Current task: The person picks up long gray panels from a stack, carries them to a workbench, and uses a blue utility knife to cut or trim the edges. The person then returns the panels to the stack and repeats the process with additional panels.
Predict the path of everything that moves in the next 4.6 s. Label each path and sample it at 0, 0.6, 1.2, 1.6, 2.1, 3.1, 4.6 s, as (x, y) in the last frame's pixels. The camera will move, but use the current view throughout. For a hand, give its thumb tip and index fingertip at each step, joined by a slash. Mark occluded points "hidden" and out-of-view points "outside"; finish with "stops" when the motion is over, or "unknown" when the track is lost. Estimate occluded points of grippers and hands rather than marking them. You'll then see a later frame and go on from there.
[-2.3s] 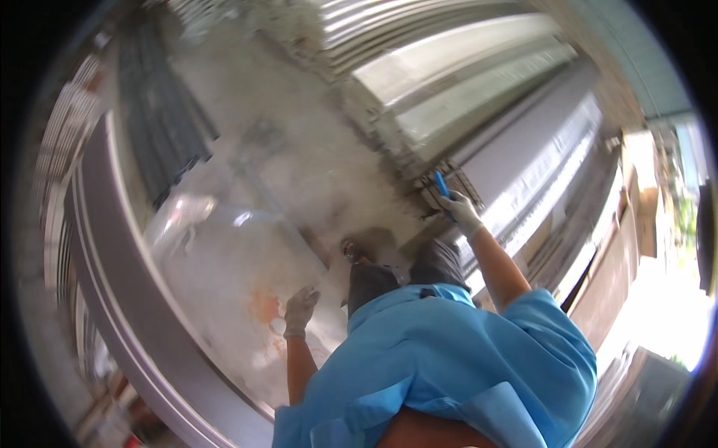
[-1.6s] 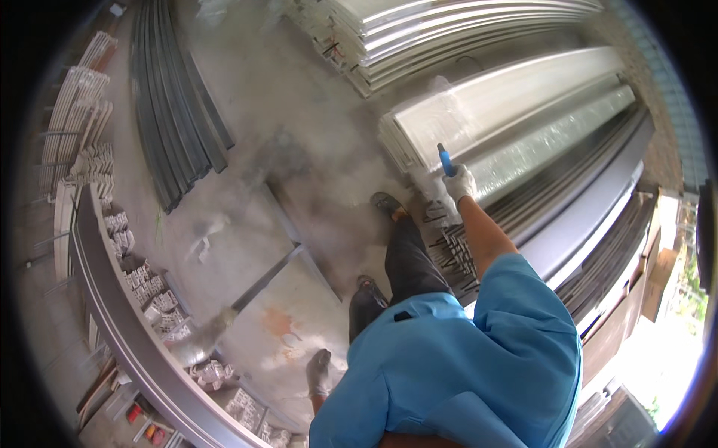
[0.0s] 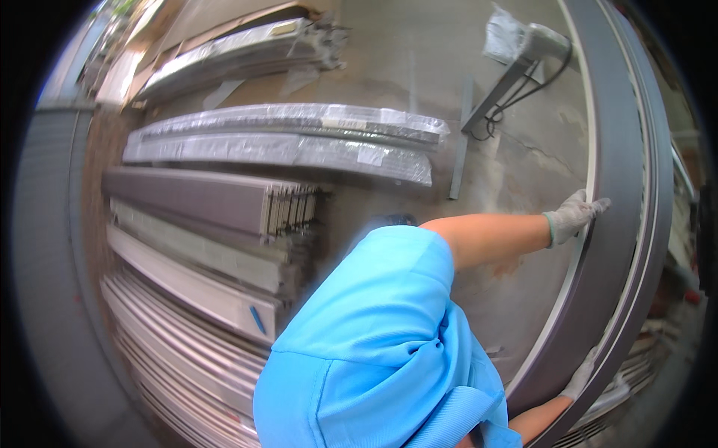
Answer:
long gray panel: (606, 241) (582, 231) (530, 159) (445, 141) (349, 150) (258, 189) (281, 212)
left hand: (607, 203)/(592, 197) (606, 209)/(600, 208) (419, 140)/(423, 148) (302, 166)/(325, 171) (247, 209)/(271, 208) (188, 218)/(203, 214) (203, 226)/(209, 235)
right hand: (597, 349)/(601, 344) (587, 369)/(582, 366) (567, 354)/(574, 348) (535, 272)/(548, 272) (434, 208)/(464, 214) (259, 176)/(281, 171) (277, 180)/(289, 176)

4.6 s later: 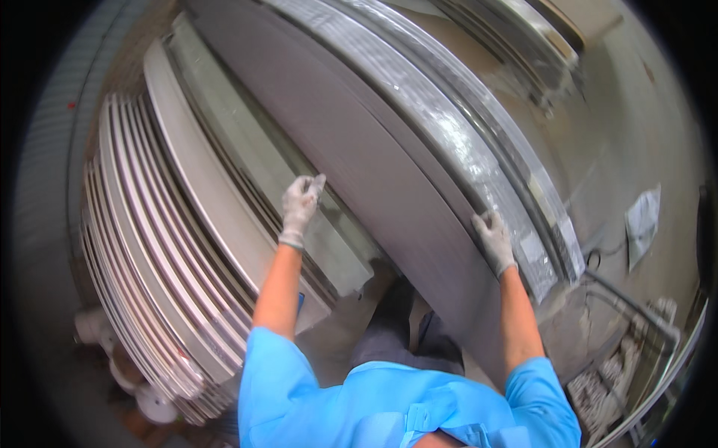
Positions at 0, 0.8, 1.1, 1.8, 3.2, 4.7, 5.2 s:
long gray panel: (387, 190) (463, 282) (463, 293) (454, 273) (356, 131) (413, 182) (418, 182)
left hand: (325, 174)/(320, 189) (399, 268)/(395, 272) (396, 266)/(394, 272) (370, 233)/(378, 240) (386, 99)/(372, 97) (406, 233)/(428, 178) (404, 231)/(422, 180)
right hand: (476, 219)/(484, 221) (537, 307)/(547, 301) (549, 399)/(543, 407) (537, 383)/(531, 385) (463, 274)/(458, 287) (473, 279)/(475, 275) (477, 290)/(477, 287)

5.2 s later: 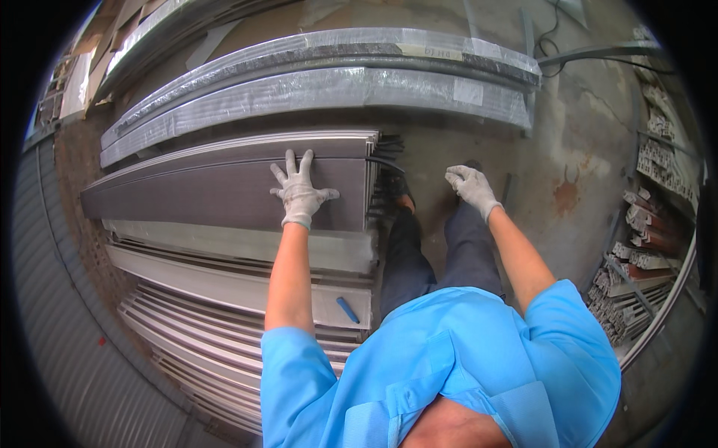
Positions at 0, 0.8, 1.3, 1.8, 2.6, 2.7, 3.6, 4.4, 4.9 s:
long gray panel: (252, 188) (251, 190) (215, 186) stops
long gray panel: (676, 291) (676, 291) (676, 291) (676, 291) (696, 249) (697, 200) (696, 184) (666, 158) (589, 400)
black rubber strip: (578, 60) (578, 60) (578, 60) (578, 60) (578, 60) (578, 60) (578, 60) (578, 60) (625, 50)
left hand: (336, 197)/(309, 153) (337, 196)/(310, 152) (359, 195)/(342, 159) (502, 172)/(490, 150) (666, 177)/(658, 168) (680, 188)/(672, 179) (697, 182)/(690, 172) unknown
right hand: (447, 175)/(450, 171) (442, 181)/(443, 178) (507, 196)/(507, 191) (635, 252)/(636, 245) (671, 297)/(671, 296) (680, 296)/(680, 296) (688, 253)/(681, 251) (687, 236)/(679, 235) (695, 232)/(698, 235)

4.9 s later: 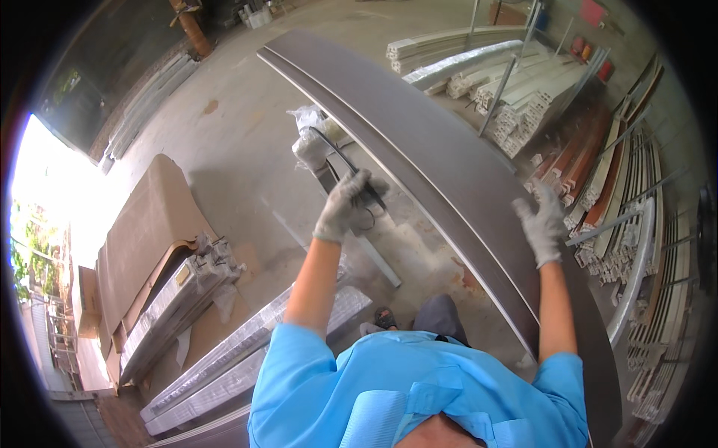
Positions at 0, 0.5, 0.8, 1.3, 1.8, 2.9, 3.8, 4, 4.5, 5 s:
black rubber strip: (348, 166) (417, 260) (481, 350) (548, 409) (479, 420) (541, 445) (554, 405) (558, 409) (559, 415) (565, 420)
left hand: (362, 176)/(370, 175) (416, 239)/(414, 239) (518, 394)/(532, 387) (564, 401)/(574, 393) outside outside (578, 447)/(584, 447) outside (585, 446)/(588, 446) outside
right hand: (509, 207)/(527, 185) (471, 334)/(468, 325) (531, 408)/(533, 399) outside outside outside outside outside outside outside

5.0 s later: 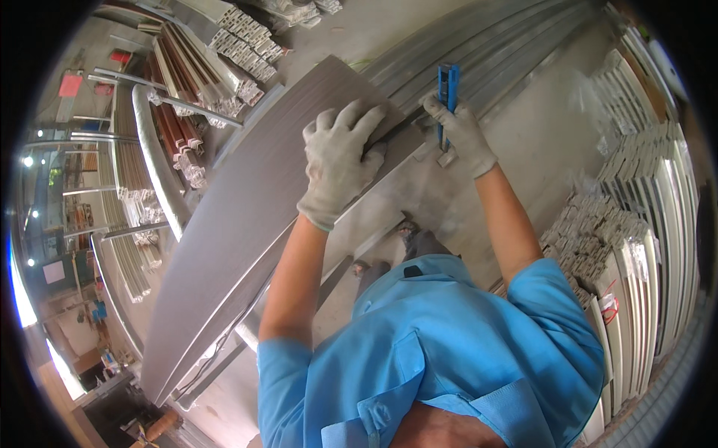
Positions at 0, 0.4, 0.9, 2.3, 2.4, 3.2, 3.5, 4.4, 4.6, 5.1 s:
blue utility knife: (448, 95) (457, 87) (448, 107) (402, 183) (405, 179) (401, 139) (284, 239) (409, 124) (375, 153) (246, 291)
black rubber strip: (267, 282) (242, 319) (243, 318) (232, 285) (231, 287) (224, 329) (226, 328) (221, 333) (224, 330) (235, 334)
left hand: (377, 148)/(380, 111) (393, 133)/(403, 110) (401, 126)/(401, 100) (232, 294)/(228, 292) (233, 295)/(227, 292) (246, 303)/(239, 297) (248, 302)/(242, 296) (246, 306)/(241, 301) (248, 304)/(242, 298) (244, 316)/(243, 298)
right hand: (427, 96)/(424, 102) (426, 94)/(425, 100) (442, 104)/(440, 99) (429, 146)/(447, 128) (430, 143)/(448, 125) (431, 118)/(450, 115) (345, 203)/(364, 195) (438, 113)/(457, 113) (410, 134)/(431, 133) (286, 256)/(301, 235)

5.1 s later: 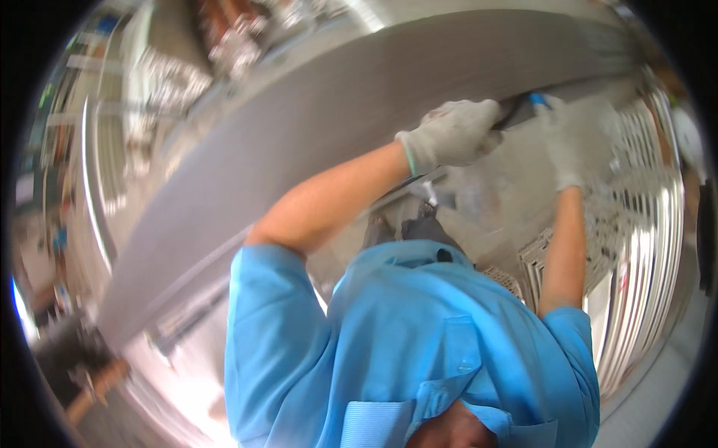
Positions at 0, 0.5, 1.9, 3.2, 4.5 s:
blue utility knife: (540, 103) (544, 96) (324, 200) (366, 183) (200, 281)
black rubber strip: (398, 188) (301, 198) (266, 236) (212, 255) (163, 312)
left hand: (484, 141)/(479, 122) (248, 249)/(250, 243) (250, 263)/(253, 254) (154, 314)/(150, 312) (171, 306)/(169, 295)
right hand: (537, 103)/(543, 96) (541, 101)/(546, 86) (323, 212)/(340, 191) (361, 187)/(378, 164) (201, 287)/(200, 278)

